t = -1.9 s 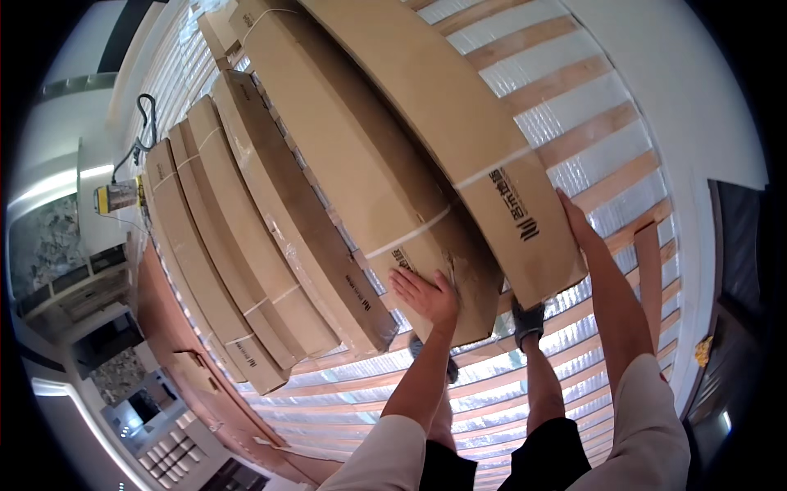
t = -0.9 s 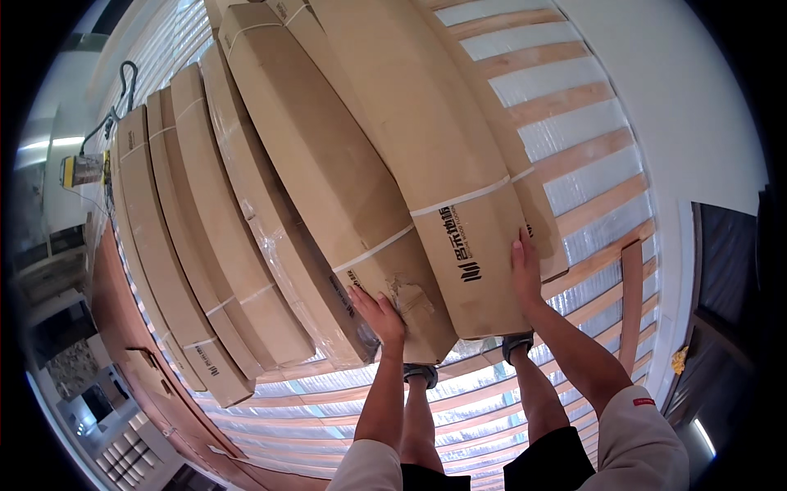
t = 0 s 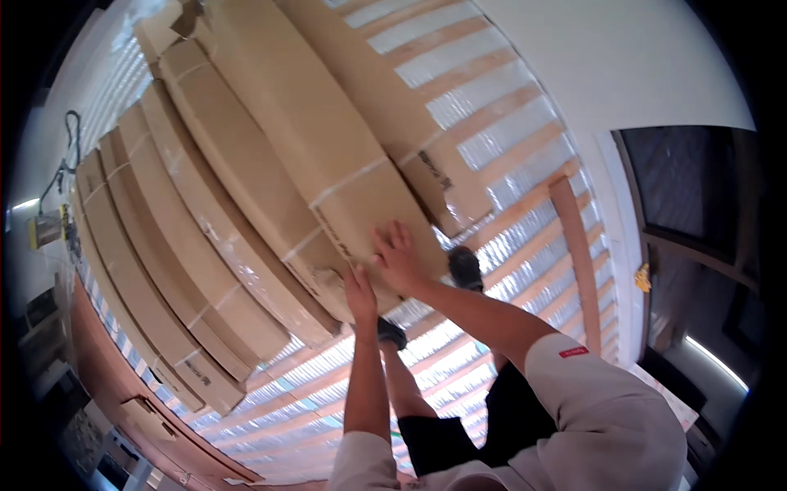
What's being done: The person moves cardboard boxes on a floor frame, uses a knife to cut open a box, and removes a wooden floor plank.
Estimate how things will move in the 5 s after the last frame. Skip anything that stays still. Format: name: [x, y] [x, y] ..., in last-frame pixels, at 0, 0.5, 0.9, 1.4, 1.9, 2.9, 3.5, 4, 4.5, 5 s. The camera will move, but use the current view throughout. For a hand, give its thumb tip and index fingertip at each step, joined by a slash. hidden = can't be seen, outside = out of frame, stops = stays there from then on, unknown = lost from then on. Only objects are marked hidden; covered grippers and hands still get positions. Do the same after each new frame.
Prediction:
long MINGHE cardboard box: [295, 104] [293, 103] [284, 104] [244, 126] [246, 132] [254, 138] stops
left hand: [362, 267]/[353, 261] [359, 243]/[349, 256] [356, 259]/[351, 263] [296, 297]/[296, 301] [350, 300]/[325, 297] [533, 353]/[533, 353] [574, 318]/[558, 313] unknown
right hand: [380, 252]/[378, 227] [435, 251]/[434, 239] [407, 223]/[403, 218] [344, 314]/[333, 286] [386, 303]/[379, 292] [614, 128]/[616, 127] [609, 131]/[598, 133] [589, 90]/[581, 84] outside [507, 19]/[499, 24]

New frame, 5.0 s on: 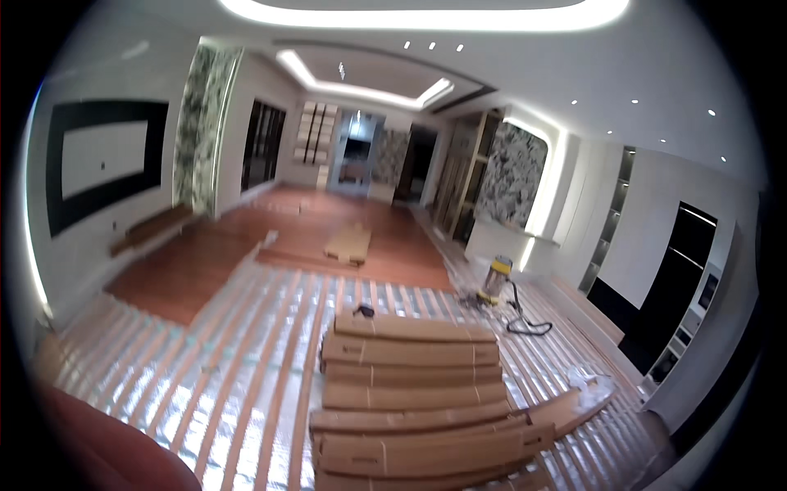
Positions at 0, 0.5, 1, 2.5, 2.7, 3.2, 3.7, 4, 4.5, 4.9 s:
left hand: outside [289, 402]/[291, 390] outside outside outside outside outside outside outside outside

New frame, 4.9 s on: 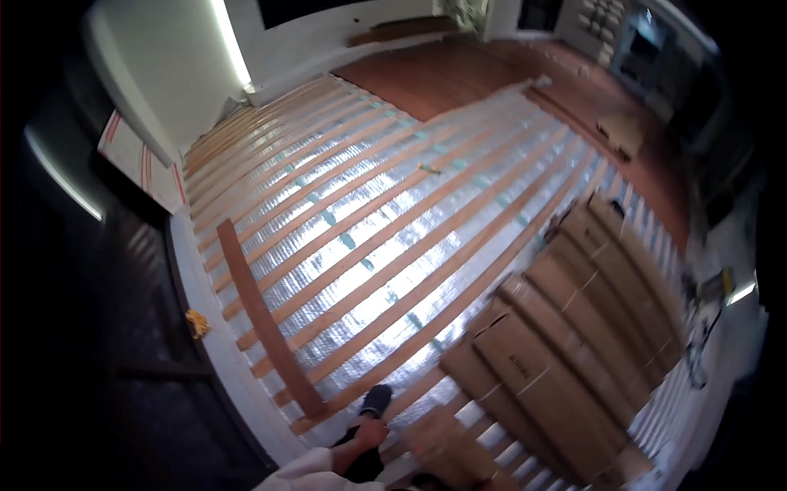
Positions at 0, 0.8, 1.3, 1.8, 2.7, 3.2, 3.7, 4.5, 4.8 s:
long taped cardboard box with red dot: [453, 454] outside [399, 438] [369, 250] [321, 50] [371, 29] [378, 88] [386, 120] [398, 95]
left hand: [387, 429]/[383, 430] [390, 465]/[402, 466] [362, 360]/[389, 362] [360, 154]/[387, 169] [335, 47]/[343, 53] [365, 55]/[369, 65] [304, 93]/[308, 95] [339, 101]/[342, 103] [376, 121]/[374, 122]
right hand: [483, 458]/[478, 464] outside outside [397, 380]/[412, 380] [342, 110]/[332, 107] [367, 92]/[360, 91] [362, 132]/[359, 137] [363, 142]/[361, 147] [400, 160]/[398, 165]

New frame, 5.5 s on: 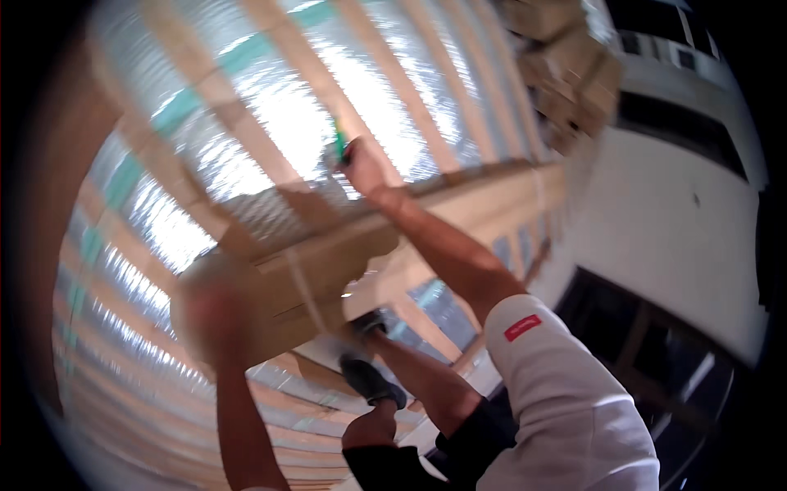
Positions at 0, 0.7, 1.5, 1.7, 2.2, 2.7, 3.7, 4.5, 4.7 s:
long taped cardboard box with red dot: [393, 239] [425, 228] [432, 202] [451, 197] [420, 173] [408, 172] [396, 151] [467, 186] [471, 196]
green and yellow utility knife: [341, 142] [452, 183] [470, 217] [473, 219] [548, 261] [559, 232] [581, 224] [585, 190] [585, 196]
left hand: [229, 282]/[227, 294] [223, 233]/[216, 245] [219, 261]/[209, 258] [321, 252]/[301, 240] [375, 246]/[345, 227] [346, 254]/[312, 233] [312, 266]/[303, 257] [490, 210]/[474, 199] [494, 214]/[479, 202]
right hand: [351, 162]/[356, 152] [443, 202]/[453, 191] [438, 229]/[454, 215] [442, 227]/[455, 213] [535, 259]/[531, 253] [553, 229]/[542, 234] [569, 224]/[564, 221] [578, 196]/[577, 192] [569, 231]/[568, 230]

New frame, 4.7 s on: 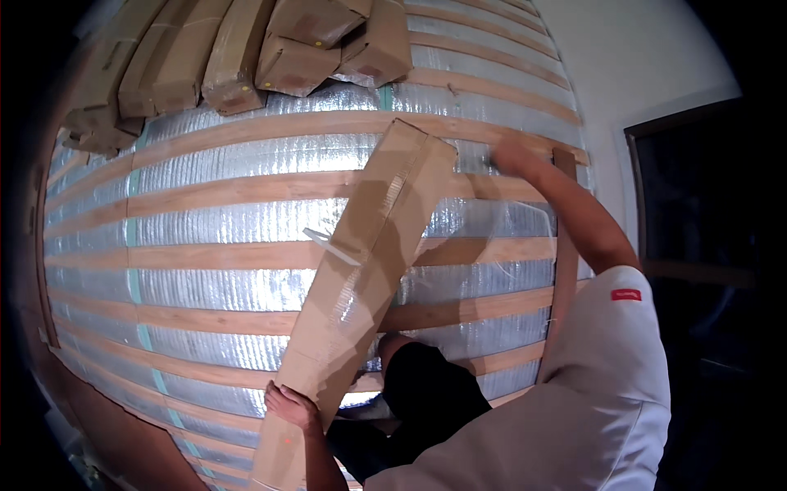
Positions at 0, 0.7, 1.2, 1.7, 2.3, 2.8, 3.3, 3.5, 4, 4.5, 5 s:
long taped cardboard box with red dot: [350, 282] [331, 302] [324, 330] [306, 363] [273, 432] stops
green and yellow utility knife: [408, 131] [436, 168] [422, 170] [352, 312] [290, 445] outside [300, 479] outside outside outside outside
left hand: [281, 389]/[270, 385] [312, 407]/[296, 396] [314, 404]/[300, 393] [316, 413]/[305, 406] [360, 483]/[358, 483] [364, 465]/[353, 467] [364, 467]/[351, 466] [358, 461]/[350, 461] [328, 476]/[323, 482] stops
right hand: [487, 166]/[488, 163] [432, 165]/[429, 180] [412, 159]/[416, 172] [344, 308]/[342, 314] [282, 446]/[283, 444] outside [296, 480]/[308, 477] outside outside outside outside

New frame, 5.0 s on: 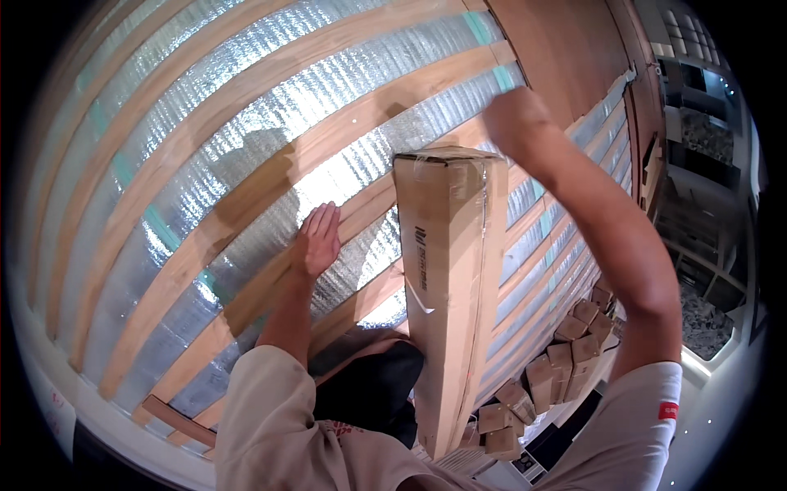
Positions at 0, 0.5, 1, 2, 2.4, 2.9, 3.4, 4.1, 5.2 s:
long taped cardboard box with red dot: [453, 288] [453, 288] [453, 288] [453, 288] [453, 288] [446, 356] [430, 354] [416, 341] [419, 356]
green and yellow utility knife: [459, 154] [488, 158] [563, 191] [467, 398] [423, 451] [311, 469] [374, 457] [397, 417] [330, 450]
left hand: [335, 232]/[338, 209] [331, 232]/[335, 209] [333, 233]/[337, 210] [324, 222]/[328, 202] [437, 304]/[452, 291] [453, 315]/[467, 298] [390, 338]/[381, 321] [326, 311]/[322, 301] [487, 315]/[484, 316]
right hand: [497, 139]/[498, 133] [510, 166]/[494, 151] [571, 193]/[569, 188] [473, 410]/[474, 401] [417, 455]/[419, 456] [304, 470]/[302, 472] [367, 456]/[363, 458] [376, 428]/[375, 426] [324, 449]/[320, 449]

